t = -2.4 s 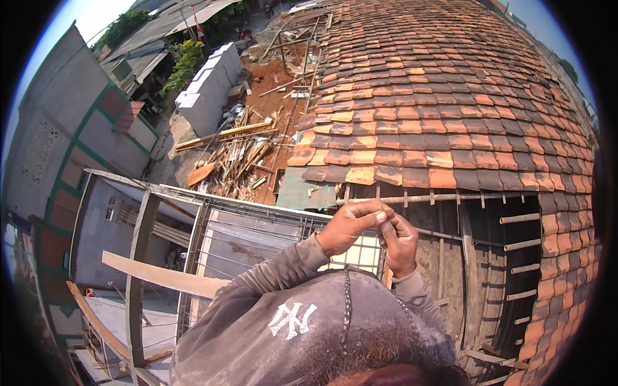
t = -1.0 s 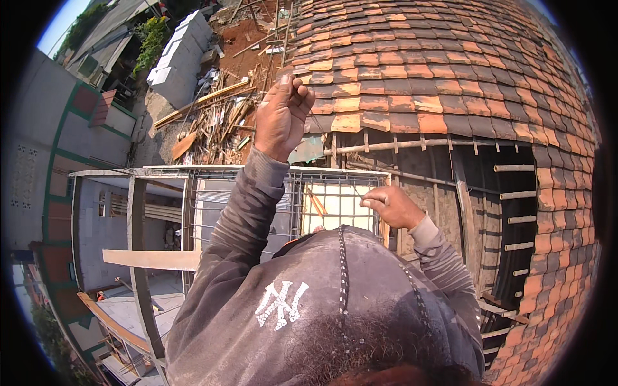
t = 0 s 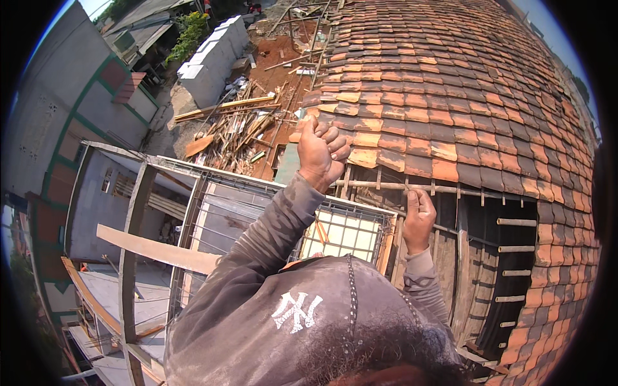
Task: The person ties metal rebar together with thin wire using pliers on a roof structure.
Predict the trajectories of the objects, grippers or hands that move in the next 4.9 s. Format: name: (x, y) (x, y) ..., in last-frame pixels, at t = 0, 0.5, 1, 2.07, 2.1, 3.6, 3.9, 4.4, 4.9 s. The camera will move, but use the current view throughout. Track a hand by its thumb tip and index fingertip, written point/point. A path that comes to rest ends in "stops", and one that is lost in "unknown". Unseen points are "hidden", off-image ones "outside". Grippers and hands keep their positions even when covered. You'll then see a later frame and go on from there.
thin tie wire: (372, 164) (338, 180) (348, 152) (384, 209) (383, 210) (382, 276) (357, 279) (360, 269) (354, 262)
left hand: (311, 115)/(317, 135) (305, 100)/(305, 124) (291, 109)/(290, 129) (344, 147)/(350, 152) (345, 147)/(351, 153) (354, 228)/(347, 231) (329, 228)/(324, 224) (355, 244)/(351, 239) (364, 246)/(370, 245)
right hand: (411, 193)/(405, 193) (347, 212)/(349, 217) (398, 181)/(385, 195) (427, 261)/(419, 265) (420, 267)/(413, 271) (408, 315)/(405, 314) (379, 323)/(377, 322) (362, 287)/(360, 287) (351, 265)/(348, 265)

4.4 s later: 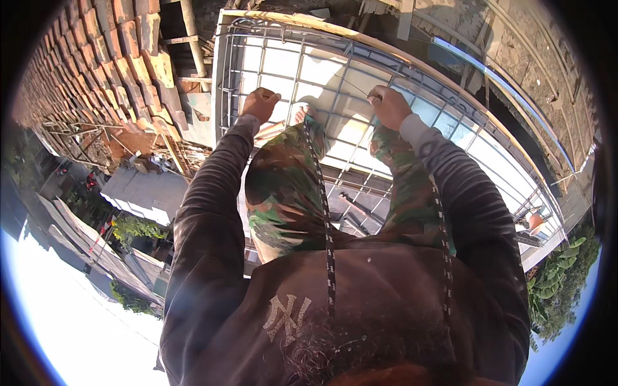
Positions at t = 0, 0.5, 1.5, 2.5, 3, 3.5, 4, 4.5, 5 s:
thin tie wire: (333, 90) (322, 77) (329, 63) (333, 68) (323, 73) (306, 59) (303, 57) (305, 57) (300, 58)
left hand: (280, 95)/(273, 97) (292, 57)/(292, 46) (289, 54)/(288, 49) (291, 51)/(290, 47) (292, 51)/(293, 47) (293, 51)/(292, 47) (293, 52)/(289, 46) (296, 43)/(286, 42) (290, 48)/(281, 49)
right hand: (371, 99)/(371, 98) (328, 85)/(327, 87) (343, 80)/(345, 73) (344, 75)/(350, 72) (322, 80)/(323, 84) (311, 66)/(308, 67) (308, 65)/(306, 66) (310, 68)/(307, 65) (309, 71)/(305, 68)

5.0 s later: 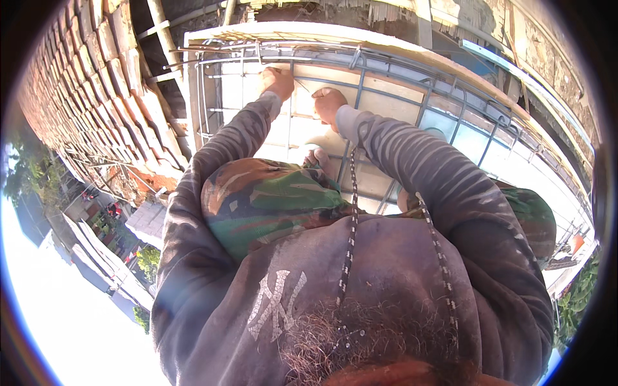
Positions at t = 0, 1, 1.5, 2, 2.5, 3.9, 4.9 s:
thin tie wire: (301, 85) (304, 83) (304, 82) (294, 84) (287, 83) (283, 85) hidden
left hand: (288, 73)/(279, 77) (288, 70)/(284, 75) (293, 76)/(290, 71) (294, 81)/(294, 76) (300, 80)/(300, 75) (303, 84)/(300, 76) (266, 153)/(255, 147)
right hand: (313, 101)/(308, 98) (318, 100)/(312, 97) (318, 91)/(311, 94) (311, 90)/(309, 90) (314, 86)/(313, 92) (304, 84)/(304, 90) (376, 78)/(372, 75)

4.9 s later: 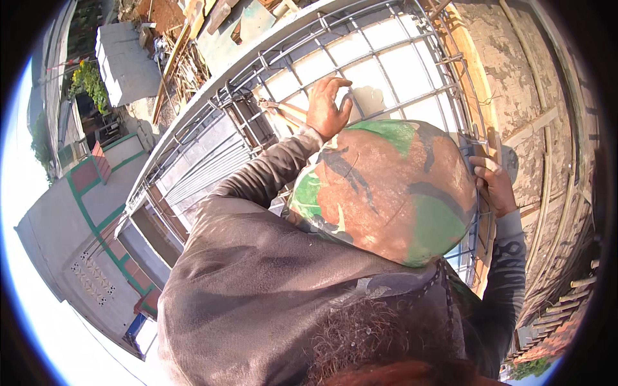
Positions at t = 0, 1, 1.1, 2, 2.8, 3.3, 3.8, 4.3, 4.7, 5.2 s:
orange-handled pliers: (285, 112) hidden hidden hidden (426, 137) (429, 135) (428, 133) (435, 133) (463, 127) (468, 86)
left hand: (349, 98)/(349, 84) (413, 139)/(414, 126) (402, 128)/(405, 104) (363, 126)/(362, 107) (354, 130)/(347, 124) (354, 131)/(347, 125) (355, 131)/(346, 126) (355, 130)/(346, 125) (356, 127)/(347, 124) (360, 126)/(349, 124)
right hand: (478, 166)/(472, 157) (449, 179)/(449, 172) (450, 180)/(449, 174) (443, 180)/(444, 178) (419, 156)/(423, 161) (424, 152)/(427, 157) (424, 147)/(427, 152) (429, 150)/(431, 155) (469, 155)/(469, 139) (480, 112)/(479, 93)

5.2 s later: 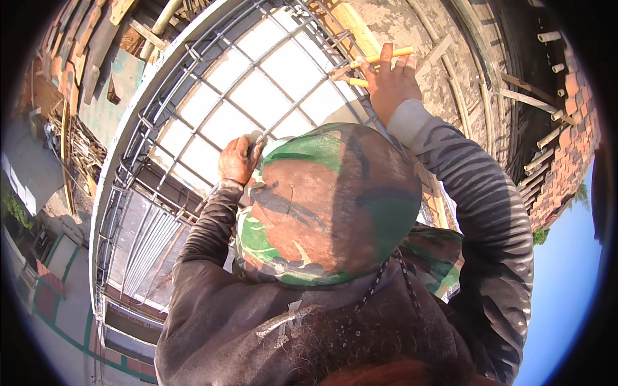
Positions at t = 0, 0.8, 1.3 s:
right hand: (377, 81)/(370, 62) (369, 64)/(363, 39) (368, 73)/(378, 54)

